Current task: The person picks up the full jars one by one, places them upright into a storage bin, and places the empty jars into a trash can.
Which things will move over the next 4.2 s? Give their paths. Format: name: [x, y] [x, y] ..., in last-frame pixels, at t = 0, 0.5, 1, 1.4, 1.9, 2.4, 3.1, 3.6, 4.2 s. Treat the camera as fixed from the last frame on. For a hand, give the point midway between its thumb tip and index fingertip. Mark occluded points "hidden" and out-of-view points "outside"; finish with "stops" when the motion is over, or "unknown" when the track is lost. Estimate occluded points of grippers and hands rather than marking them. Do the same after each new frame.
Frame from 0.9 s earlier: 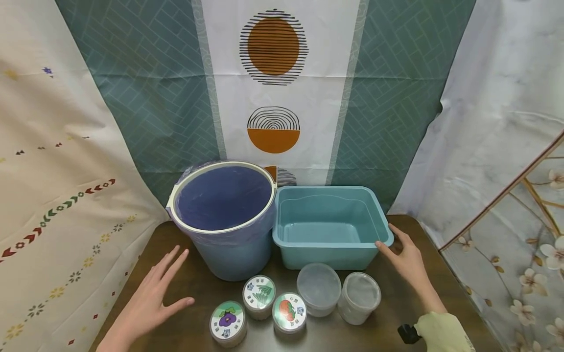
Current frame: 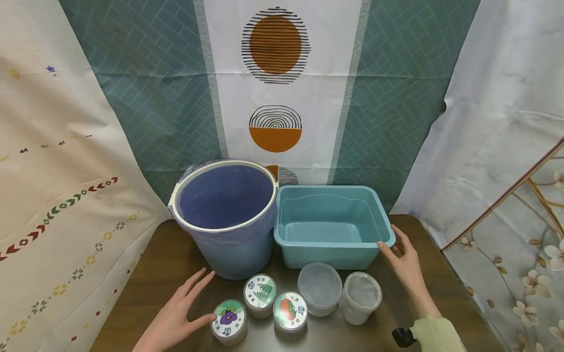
full jar with purple-picture lid: [229, 323] [229, 323] [230, 322] [231, 323] [232, 322] [227, 315] [273, 268] [315, 235] [349, 214]
left hand: [212, 294] [228, 308] [237, 317] [237, 320] [236, 324] [230, 316] [275, 271] [321, 237] [355, 214]

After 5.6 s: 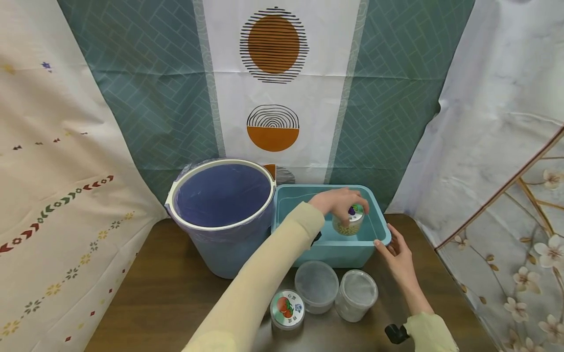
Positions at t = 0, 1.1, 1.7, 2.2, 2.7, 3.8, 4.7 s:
full jar with purple-picture lid: [350, 219] [346, 237] stops
left hand: [356, 220] [356, 219] [341, 230] [322, 241] [296, 258] [261, 289] [261, 293]

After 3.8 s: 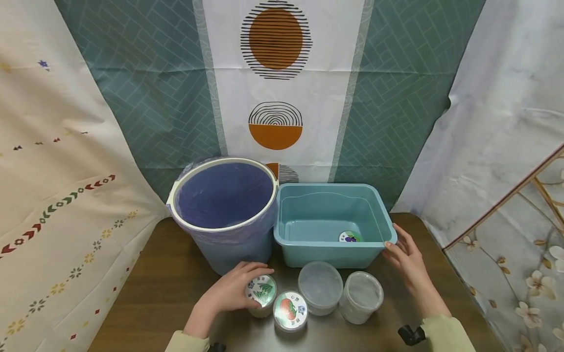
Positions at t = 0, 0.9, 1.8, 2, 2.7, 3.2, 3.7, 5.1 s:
full jar with green-picture lid: [261, 294] [262, 297] [262, 297] [263, 298] [261, 286] [279, 268] [300, 245] [310, 191]
left hand: [264, 290] [263, 294] [265, 296] [265, 297] [262, 289] [280, 268] [304, 241] [316, 186]

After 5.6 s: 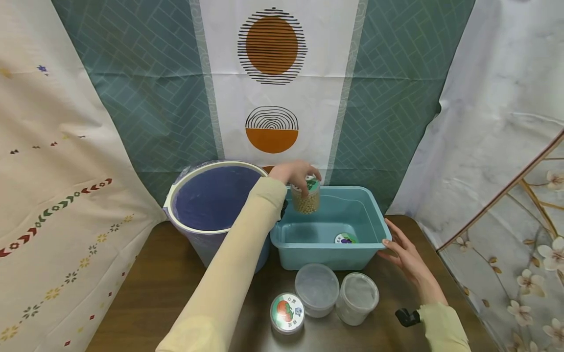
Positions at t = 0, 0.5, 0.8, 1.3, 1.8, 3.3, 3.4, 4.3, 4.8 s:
full jar with green-picture lid: [307, 194] [306, 197] [311, 237] stops
left hand: [312, 189] [312, 190] [314, 187] [315, 186] [319, 182] [231, 217] [226, 223] [210, 237] [209, 237]

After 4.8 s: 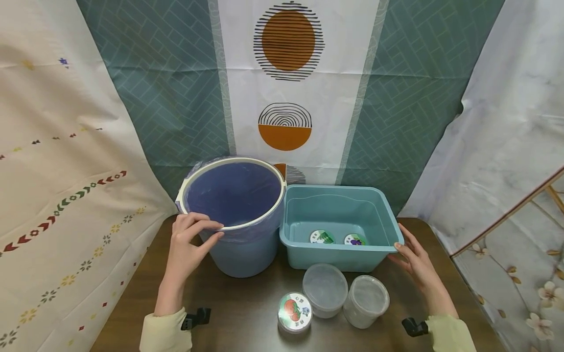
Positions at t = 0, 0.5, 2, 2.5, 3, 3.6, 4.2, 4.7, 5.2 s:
tall empty clear plastic jar: [367, 300] [367, 300] [367, 300] [367, 300] [364, 303] [364, 303] [363, 303] [365, 297] [359, 267]
right hand: [395, 235] [395, 235] [378, 252] [352, 286] [355, 301] [357, 300] [357, 301] [358, 295] [349, 261]

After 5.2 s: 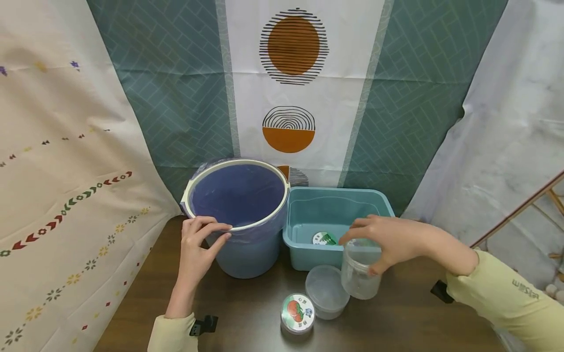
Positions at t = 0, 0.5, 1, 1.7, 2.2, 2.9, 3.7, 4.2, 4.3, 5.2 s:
tall empty clear plastic jar: [362, 268] [335, 233] [290, 190] [260, 164] [255, 163] [257, 178] [263, 179] [267, 187] [267, 187] [264, 214]
right hand: [353, 261] [324, 225] [279, 179] [245, 153] [240, 153] [243, 170] [249, 171] [253, 178] [253, 178] [245, 183]

